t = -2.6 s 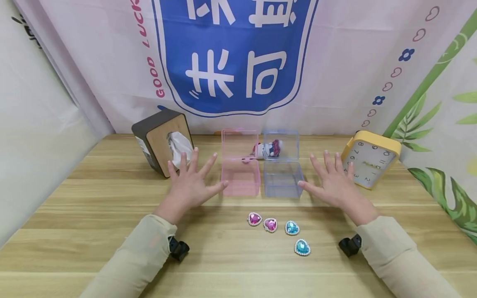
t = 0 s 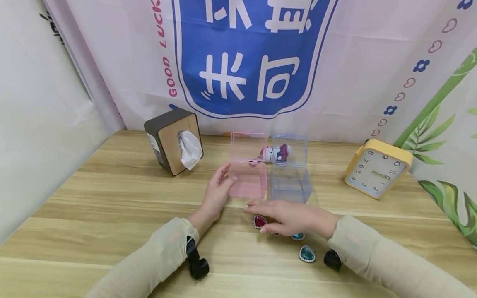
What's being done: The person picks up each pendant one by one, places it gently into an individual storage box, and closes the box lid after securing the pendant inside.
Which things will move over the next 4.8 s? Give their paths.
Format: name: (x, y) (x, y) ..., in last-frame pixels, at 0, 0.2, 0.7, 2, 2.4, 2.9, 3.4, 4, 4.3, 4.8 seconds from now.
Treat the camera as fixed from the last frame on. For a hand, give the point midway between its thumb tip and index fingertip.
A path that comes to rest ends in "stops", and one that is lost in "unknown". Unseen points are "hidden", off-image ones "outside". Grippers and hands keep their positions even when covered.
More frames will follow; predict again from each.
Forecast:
pink heart gem pendant: (259, 222) (259, 222) (259, 222) (260, 218) (259, 210) (255, 198) (252, 181) (246, 176) (246, 177) (244, 181)
right hand: (246, 218) (245, 220) (246, 224) (246, 222) (247, 211) (243, 199) (243, 178) (237, 174) stops

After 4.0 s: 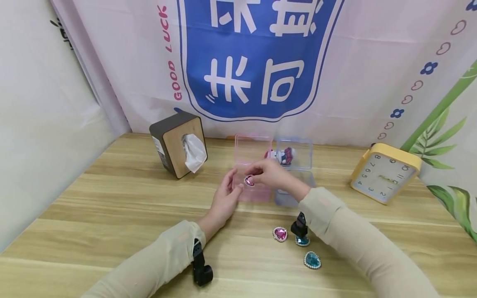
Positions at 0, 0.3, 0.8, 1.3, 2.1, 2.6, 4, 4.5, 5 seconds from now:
right hand: (241, 177) (241, 178) (242, 181) (241, 181) (246, 172) (256, 180) (266, 229) (267, 235) (268, 228)

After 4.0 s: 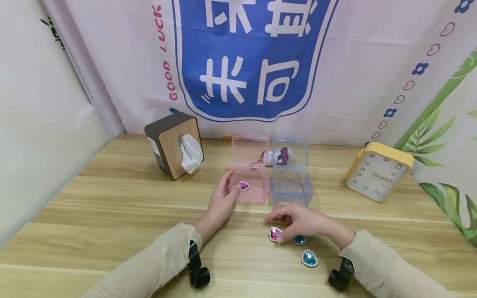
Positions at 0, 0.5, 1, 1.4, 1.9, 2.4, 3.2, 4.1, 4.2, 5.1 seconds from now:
pink heart gem pendant: (274, 235) (275, 233) (275, 225) (275, 222) (273, 216) (268, 204) (252, 186) (245, 186) (245, 186) (243, 193)
right hand: (264, 229) (264, 235) (265, 227) (264, 220) (262, 212) (257, 199) (243, 181) (237, 181) (237, 183) (238, 177)

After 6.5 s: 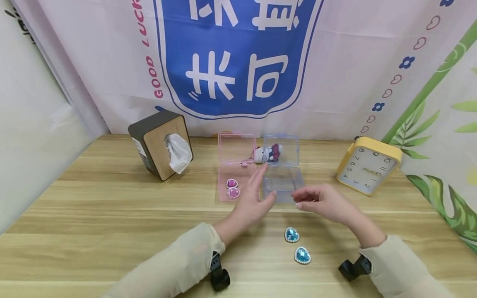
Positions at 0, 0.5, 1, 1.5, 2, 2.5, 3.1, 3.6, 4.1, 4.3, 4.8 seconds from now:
blue heart gem pendant: (291, 235) (291, 235) (291, 235) (292, 234) (293, 233) (295, 230) (300, 212) (297, 192) (288, 179) (284, 178) (277, 183)
right hand: (287, 200) (285, 220) (283, 227) (281, 232) (284, 232) (287, 227) (292, 207) (291, 187) (283, 175) (279, 175) (272, 179)

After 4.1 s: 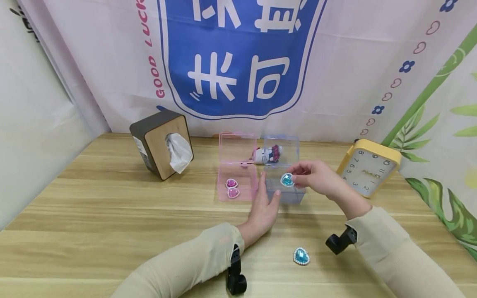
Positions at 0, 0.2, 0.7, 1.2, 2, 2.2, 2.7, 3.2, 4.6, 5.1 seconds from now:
blue heart gem pendant: (288, 180) (284, 179) (277, 183) (272, 186) stops
right hand: (283, 176) (279, 176) (272, 180) (268, 183) (274, 176) (280, 177) (290, 191) (296, 209) (291, 251) (290, 252)

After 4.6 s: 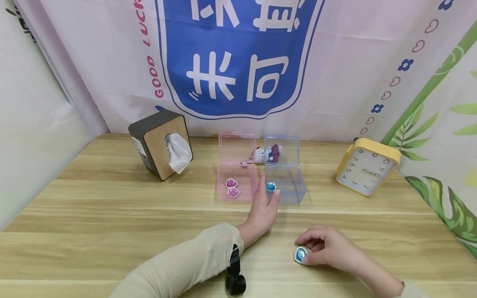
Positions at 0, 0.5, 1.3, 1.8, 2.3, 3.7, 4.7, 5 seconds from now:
blue heart gem pendant: (301, 255) (301, 254) (303, 237) (304, 221) (304, 201) (285, 182) (283, 191) (283, 191)
right hand: (292, 250) (291, 252) (296, 231) (298, 214) (298, 195) (277, 177) (274, 176) (285, 162)

